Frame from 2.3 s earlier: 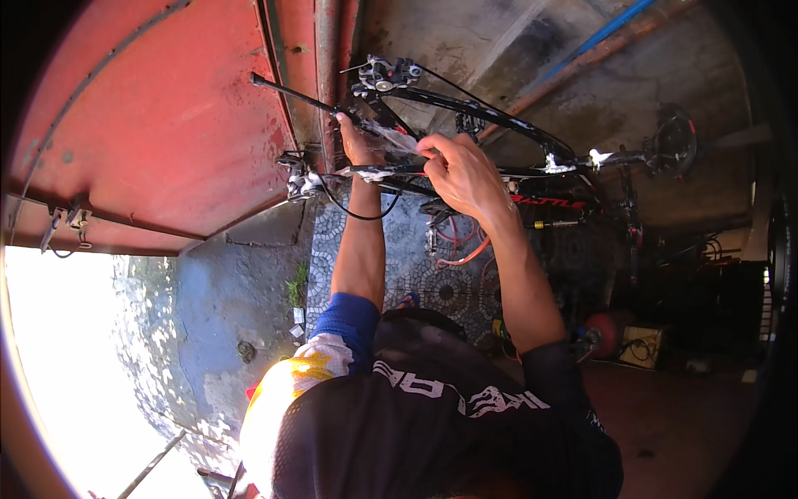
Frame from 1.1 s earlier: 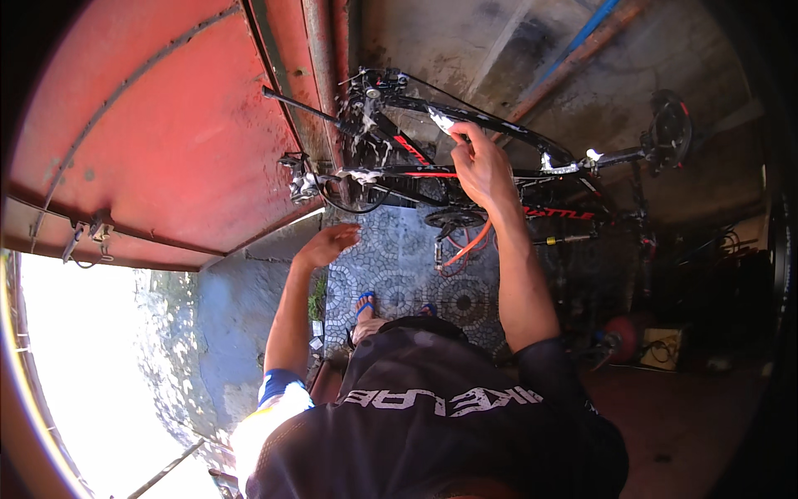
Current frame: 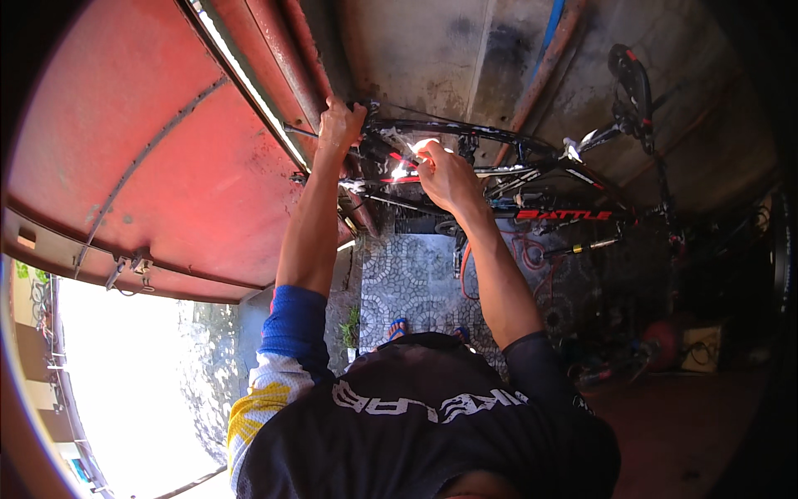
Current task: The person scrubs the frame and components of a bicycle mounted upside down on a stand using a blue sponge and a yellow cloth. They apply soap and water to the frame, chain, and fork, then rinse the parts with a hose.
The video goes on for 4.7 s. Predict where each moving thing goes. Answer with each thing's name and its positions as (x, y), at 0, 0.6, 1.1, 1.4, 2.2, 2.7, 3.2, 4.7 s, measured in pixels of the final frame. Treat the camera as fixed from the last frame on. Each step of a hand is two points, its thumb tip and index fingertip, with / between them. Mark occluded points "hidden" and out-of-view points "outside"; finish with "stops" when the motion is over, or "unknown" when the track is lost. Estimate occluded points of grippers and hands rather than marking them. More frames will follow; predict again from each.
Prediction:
orange garden hose: (465, 259) (457, 247) (460, 232) (448, 228) (475, 239) (515, 263) (517, 259) (437, 287)
black and red bicycle frame: (493, 181) (487, 179) (491, 175) (486, 172) (509, 179) (500, 185) (494, 182) (485, 181)
left hand: (358, 102)/(339, 110) (346, 117)/(329, 111) (355, 93)/(339, 104) (325, 90)/(331, 102) (426, 129)/(427, 102) (472, 143)/(464, 131) (438, 121)/(438, 110) (287, 202)/(285, 195)
right hand: (425, 163)/(424, 151) (398, 144)/(392, 132) (415, 127)/(412, 118) (395, 126)/(389, 117) (466, 147)/(465, 140) (523, 171)/(521, 167) (534, 169)/(533, 170) (381, 210)/(378, 205)

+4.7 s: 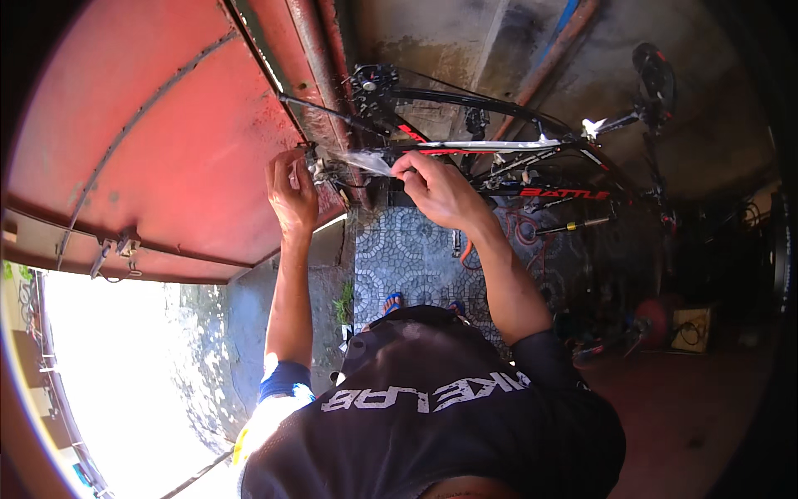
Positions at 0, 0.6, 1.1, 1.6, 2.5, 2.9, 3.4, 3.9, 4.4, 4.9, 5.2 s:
orange garden hose: (468, 251) (455, 255) (416, 255) (434, 227) (494, 254) (522, 257) (532, 265) (473, 280) (433, 278) stops
left hand: (301, 161)/(299, 153) (306, 172)/(309, 165) (313, 160)/(314, 150) (313, 159)/(316, 151) (427, 167)/(438, 190) (507, 147)/(495, 129) (450, 103)/(440, 98) (465, 142)/(465, 127) (489, 142)/(468, 138) (495, 140)/(475, 136) (495, 142)/(477, 136)
right hand: (412, 170)/(406, 165) (405, 179)/(400, 172) (370, 182)/(366, 171) (359, 178)/(355, 165) (527, 182)/(525, 175) (553, 184)/(548, 178) (560, 197)/(557, 194) (476, 221)/(473, 214) (463, 263)/(465, 263) (459, 271)/(463, 273) (457, 275)/(460, 276)

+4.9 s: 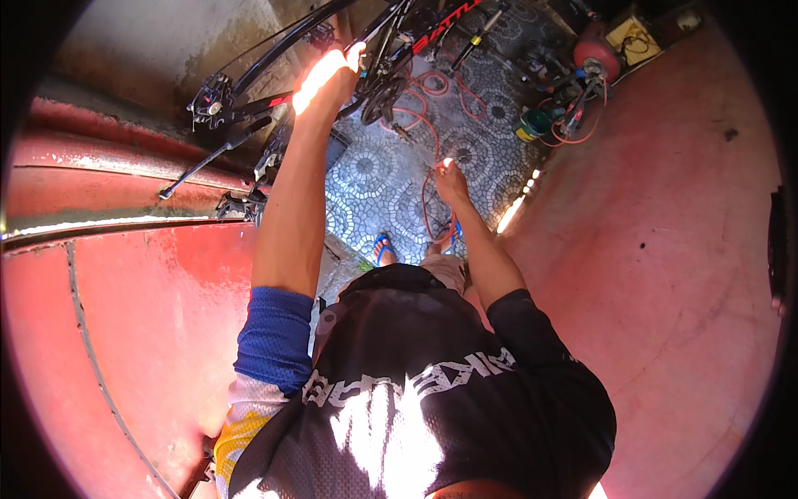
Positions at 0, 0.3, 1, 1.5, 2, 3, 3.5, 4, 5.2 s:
orange garden hose: (425, 200) (423, 199) (455, 138) (455, 138) (451, 136) (445, 154) (464, 177) (467, 179) (458, 122)
black and red bicycle frame: (374, 52) (373, 53) (335, 72) (335, 72) (335, 72) (335, 72) (335, 72) (335, 72) (354, 58)
left hand: (362, 47)/(340, 63) (366, 49)/(342, 60) (395, 152)/(388, 163) (378, 169)/(377, 160) (380, 173)/(382, 168) (378, 166)/(373, 167) (381, 173)/(379, 160) (319, 94)/(306, 76) (313, 103)/(303, 90)
right hand: (437, 170)/(441, 168) (438, 174)/(441, 173) (440, 189)/(437, 185) (423, 186)/(419, 182) (418, 180)/(414, 178) (420, 229)/(422, 230) (431, 256)/(431, 257) (427, 254)/(428, 252) (412, 150)/(408, 145)

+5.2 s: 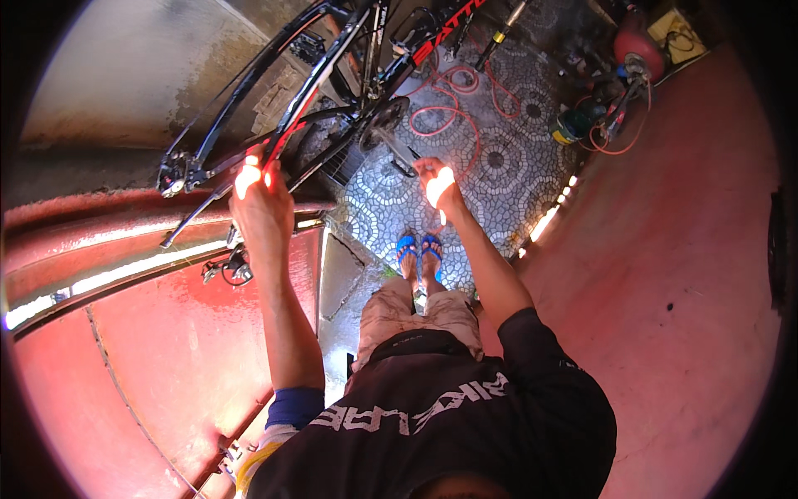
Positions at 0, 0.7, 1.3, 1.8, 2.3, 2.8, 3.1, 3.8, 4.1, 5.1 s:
orange garden hose: (474, 137) (394, 171) (400, 150) (394, 154) (447, 170) (449, 192) (437, 198) (427, 195) (449, 176) (477, 150)
black and red bicycle frame: (343, 75) (367, 64) (400, 43) (395, 44) (384, 45) (371, 49) (369, 56) (382, 52) (395, 42) (394, 32)
left hand: (272, 160)/(261, 143) (305, 149)/(292, 147) (329, 142)/(302, 133) (334, 145)/(301, 126) (326, 152)/(291, 135) (307, 148)/(286, 137) (299, 158)/(290, 152) (307, 146)/(294, 146) (312, 140)/(299, 136) (354, 65)/(331, 72)
right hand: (420, 171)/(416, 165) (365, 87)/(359, 93) (383, 91)/(388, 84) (359, 85)/(360, 83) (412, 104)/(406, 101) (415, 134)/(411, 132) (388, 138)/(386, 136) (390, 125)/(392, 126) (449, 95)/(452, 90) (412, 54)/(406, 49)

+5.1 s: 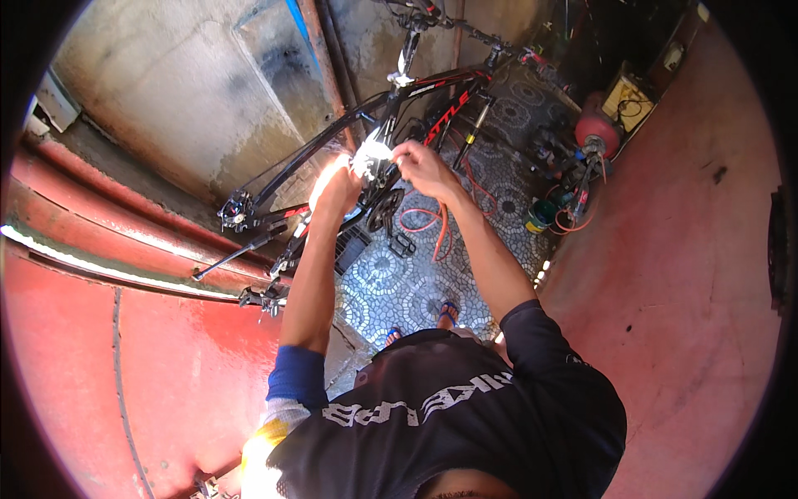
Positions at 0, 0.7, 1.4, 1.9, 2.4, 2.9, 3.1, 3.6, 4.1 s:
orange garden hose: (443, 230) (439, 197) (454, 188) (439, 179) (423, 173) (410, 169) (413, 173) (395, 218) (416, 226)
black and red bicycle frame: (387, 143) (383, 146) (401, 137) (400, 136) (396, 137) (399, 139) (403, 138) (385, 159) (440, 113)
left hand: (360, 168)/(344, 172) (388, 138)/(369, 143) (393, 134)/(384, 154) (391, 136)/(382, 153) (391, 139)/(380, 152) (394, 137)/(383, 151) (391, 141)/(384, 150) (393, 137)/(385, 127) (334, 143)/(333, 150)
right hand: (398, 162)/(394, 158) (409, 107)/(408, 104) (426, 95)/(421, 93) (430, 67)/(430, 64) (416, 54)/(418, 48) (400, 48)/(402, 43) (399, 58)/(399, 53) (397, 90)/(402, 83) (487, 196)/(484, 198)

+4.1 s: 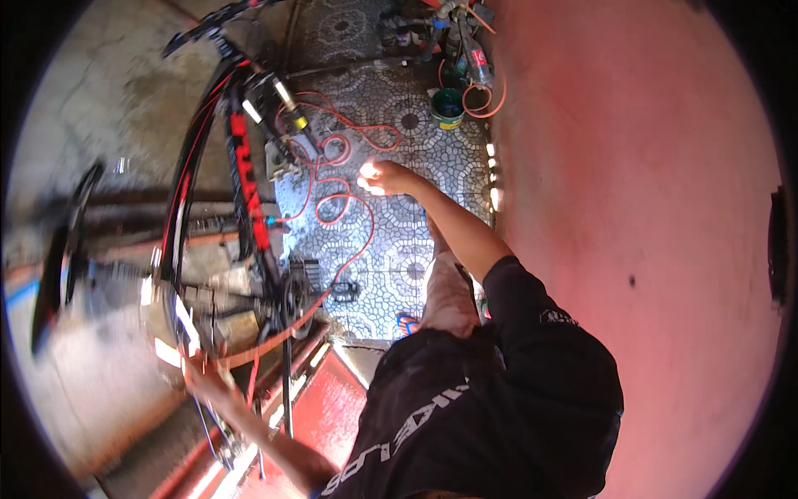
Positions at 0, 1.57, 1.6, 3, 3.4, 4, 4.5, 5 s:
orange garden hose: (318, 303) (335, 145) (335, 144) (323, 262) (302, 354) (288, 340) (298, 341) (295, 339)
yellow-green sponge: hidden (424, 151) (422, 153) (314, 134) (158, 283) (54, 308) (72, 327) (59, 257)
left hand: (186, 342)/(194, 331) (315, 205)/(315, 216) (314, 204)/(315, 215) (212, 341)/(212, 340) (209, 317)/(199, 325) (211, 318)/(206, 320) (213, 315)/(207, 316) (209, 315)/(202, 314)
right hand: (360, 185)/(362, 184) (422, 150)/(425, 148) (425, 154)/(428, 153) (318, 133)/(312, 113) (169, 288)/(150, 263) (62, 306)/(54, 304) (99, 331)/(87, 330) (91, 272)/(85, 256)

